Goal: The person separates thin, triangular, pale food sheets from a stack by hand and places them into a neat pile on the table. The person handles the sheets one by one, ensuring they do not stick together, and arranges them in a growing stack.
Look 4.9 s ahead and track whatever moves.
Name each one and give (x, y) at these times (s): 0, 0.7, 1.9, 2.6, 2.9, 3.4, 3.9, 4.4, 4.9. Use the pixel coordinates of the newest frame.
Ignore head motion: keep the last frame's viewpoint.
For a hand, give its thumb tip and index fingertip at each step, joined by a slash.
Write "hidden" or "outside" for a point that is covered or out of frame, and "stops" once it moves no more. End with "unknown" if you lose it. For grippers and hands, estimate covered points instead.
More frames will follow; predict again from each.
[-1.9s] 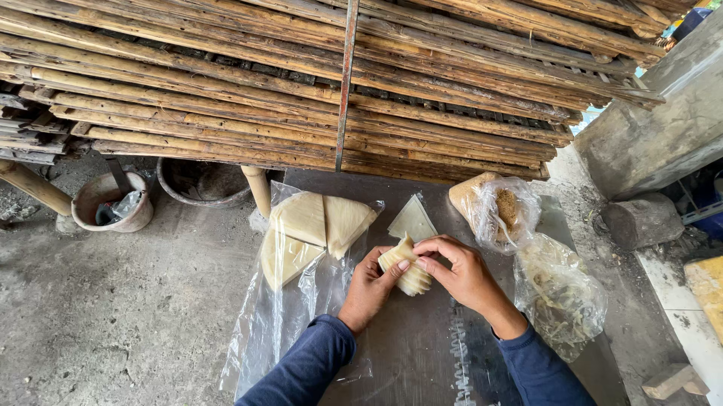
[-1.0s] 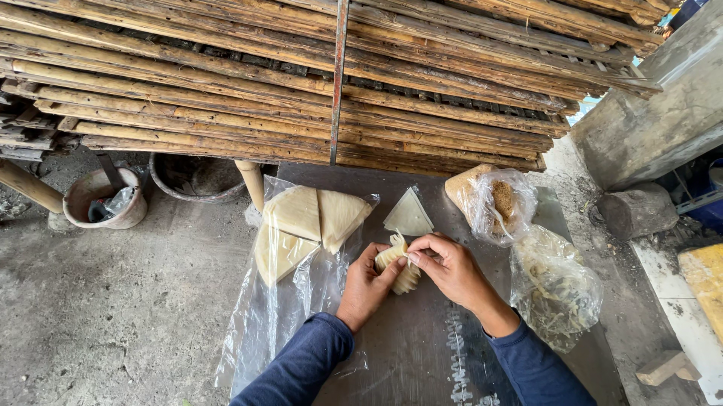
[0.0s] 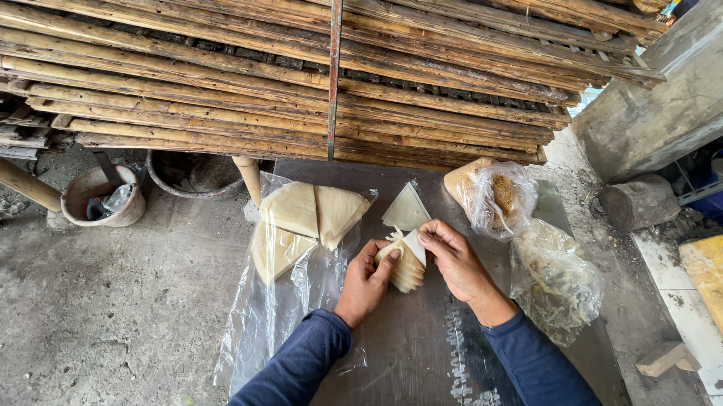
thin pale triangular sheet: (415, 246) (429, 232) (400, 211) (403, 214) (403, 214) (403, 214) (403, 214) (403, 214) hidden
thin pale triangular sheet: hidden hidden hidden hidden hidden (417, 237) (451, 204) (462, 197) (398, 218)
right hand: (421, 234)/(417, 238) (444, 221)/(440, 222) (411, 234)/(397, 219) (424, 216)/(418, 211) (402, 265)/(407, 249) (423, 230)/(422, 226) (473, 194)/(471, 188) (467, 191)/(466, 186) (415, 238)/(403, 222)

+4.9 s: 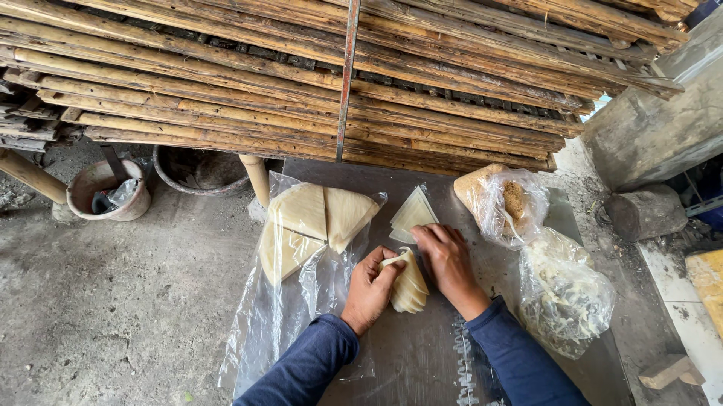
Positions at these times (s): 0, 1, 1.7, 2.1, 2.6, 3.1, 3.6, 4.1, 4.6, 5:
fanned stack of pale triangular sheets: (409, 282) (408, 280) (415, 271) (411, 272) (411, 271) (410, 272) (411, 274) (391, 261) stops
thin pale triangular sheet: hidden hidden hidden hidden hidden hidden (451, 227) (417, 230) stops
left hand: (399, 264)/(400, 267) (399, 260)/(400, 262) (409, 259)/(409, 255) (404, 257)/(405, 253) (409, 263)/(409, 254) (407, 262)/(406, 255) (397, 263)/(402, 259) (372, 251)/(377, 247) stops
right hand: (425, 243)/(414, 226) (429, 235)/(418, 213) (425, 255)/(423, 247) (423, 265)/(423, 256) (421, 266)/(423, 251) (421, 260)/(421, 251) (471, 212)/(466, 209) (439, 225)/(432, 211) (414, 254)/(407, 238) (412, 255)/(406, 239)

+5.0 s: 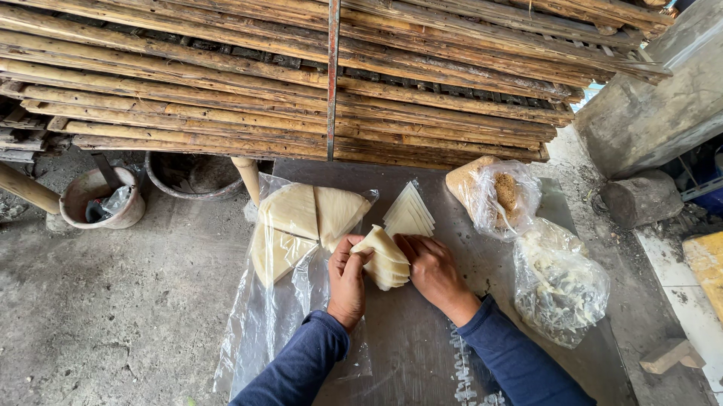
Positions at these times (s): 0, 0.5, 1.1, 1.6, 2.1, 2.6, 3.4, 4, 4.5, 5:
fanned stack of pale triangular sheets: (385, 258) (385, 258) (380, 255) (388, 266) (406, 277) (377, 276) (376, 275) (387, 279) (390, 277) (385, 274)
thin pale triangular sheet: hidden hidden hidden hidden (431, 270) (464, 228) (408, 245) (416, 258) stops
thin pale triangular sheet: hidden hidden hidden hidden hidden hidden hidden hidden (408, 274) (452, 236)
left hand: (365, 250)/(369, 245) (365, 250)/(369, 245) (362, 247)/(366, 242) (374, 253)/(378, 251) (405, 267)/(405, 260) (363, 256)/(366, 259) (361, 255)/(366, 255) (377, 262)/(381, 260) (391, 277)/(389, 260) (374, 261)/(373, 258)
right hand: (404, 252)/(397, 235) (439, 239)/(435, 231) (429, 259)/(431, 254) (435, 255)/(435, 249) (422, 265)/(420, 256) (460, 212)/(460, 207) (403, 260)/(399, 248) (413, 268)/(413, 250) (411, 275)/(412, 264) (471, 225)/(466, 221)

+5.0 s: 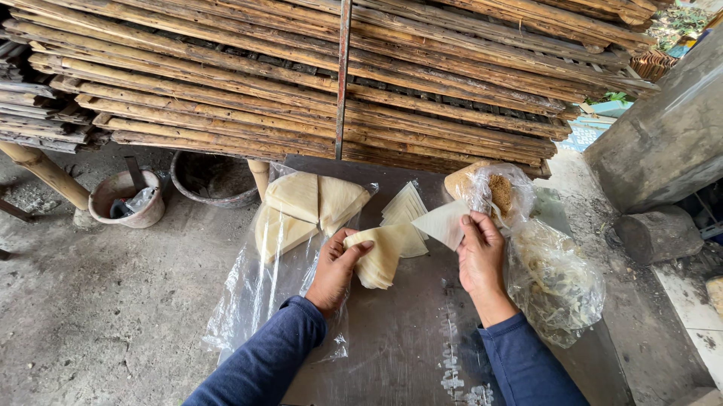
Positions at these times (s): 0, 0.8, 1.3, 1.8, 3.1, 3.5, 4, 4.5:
thin pale triangular sheet: (443, 223) (401, 231) (400, 233) (401, 235) (401, 235) hidden hidden hidden
thin pale triangular sheet: hidden hidden hidden hidden (431, 228) (403, 241) stops
left hand: (368, 242)/(367, 241) (366, 244)/(363, 243) (366, 245)/(365, 243) (382, 255)/(385, 242) (370, 246)/(367, 245) (362, 243)/(358, 240) stops
right hand: (463, 218)/(459, 214) (403, 258)/(395, 246) (399, 264)/(395, 248) (395, 263)/(398, 244) (453, 223)/(449, 220) (430, 230)/(425, 222) (396, 268)/(389, 254) (399, 270)/(391, 259)

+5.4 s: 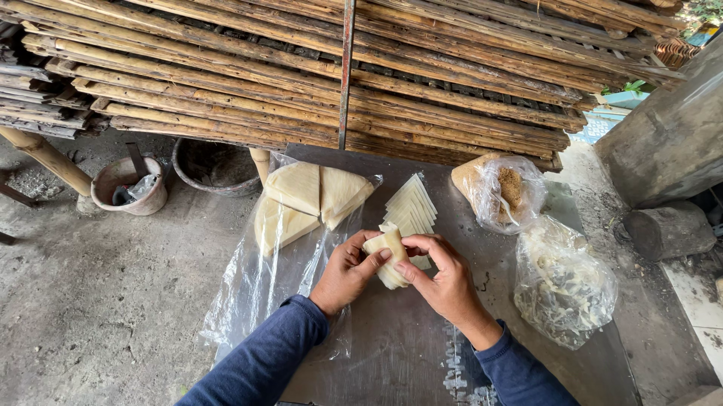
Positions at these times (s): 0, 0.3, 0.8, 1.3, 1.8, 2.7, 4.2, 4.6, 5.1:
fanned stack of pale triangular sheets: (387, 256) (388, 260) (383, 251) (375, 251) stops
thin pale triangular sheet: hidden (405, 245) (452, 220) (407, 247) (408, 241) (407, 242) hidden hidden hidden
left hand: (386, 253)/(390, 240) (388, 256)/(388, 244) (370, 241)/(372, 233) (367, 241)/(368, 232) (367, 243)/(368, 232) (370, 244)/(370, 234) (364, 238)/(361, 231) stops
right hand: (398, 264)/(403, 243) (406, 257)/(409, 244) (468, 218)/(466, 217) (419, 244)/(417, 237) (406, 272)/(401, 264) (400, 272)/(405, 271) (413, 257)/(407, 250) (402, 282)/(396, 275) (399, 287)/(392, 279)

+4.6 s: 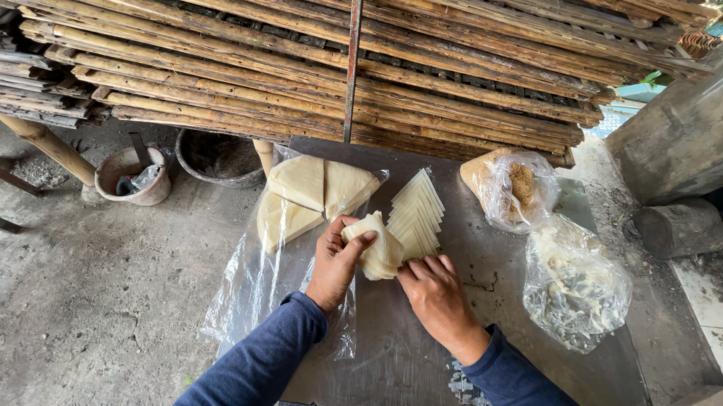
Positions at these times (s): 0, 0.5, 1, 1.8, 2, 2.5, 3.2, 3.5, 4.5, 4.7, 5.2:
fanned stack of pale triangular sheets: (378, 247) (379, 248) (388, 254) (387, 262) (388, 262) (375, 246) (374, 248) (373, 247) (391, 253) (395, 250) (392, 256)
thin pale triangular sheet: (413, 247) (414, 250) (413, 264) (413, 264) (413, 264) (413, 264) hidden hidden hidden hidden hidden
thin pale triangular sheet: hidden hidden hidden (416, 251) (422, 249) (450, 231) (408, 262) (407, 263) (400, 291) stops
left hand: (369, 235)/(366, 227) (370, 235)/(367, 227) (390, 246)/(385, 239) (399, 254)/(391, 247) (398, 252)/(391, 246) (377, 231)/(371, 227) (376, 233)/(370, 228) (374, 231)/(367, 226) (393, 245)/(391, 239) (396, 256)/(399, 239) (399, 258)/(399, 241)
right hand: (407, 279)/(400, 272) (403, 284)/(396, 276) (424, 253)/(427, 237) (418, 263)/(408, 246) (425, 250)/(418, 240) (455, 232)/(453, 225) (400, 295)/(393, 279) (399, 297)/(392, 280) (412, 268)/(420, 246) (403, 270)/(414, 243) (410, 267)/(414, 251)

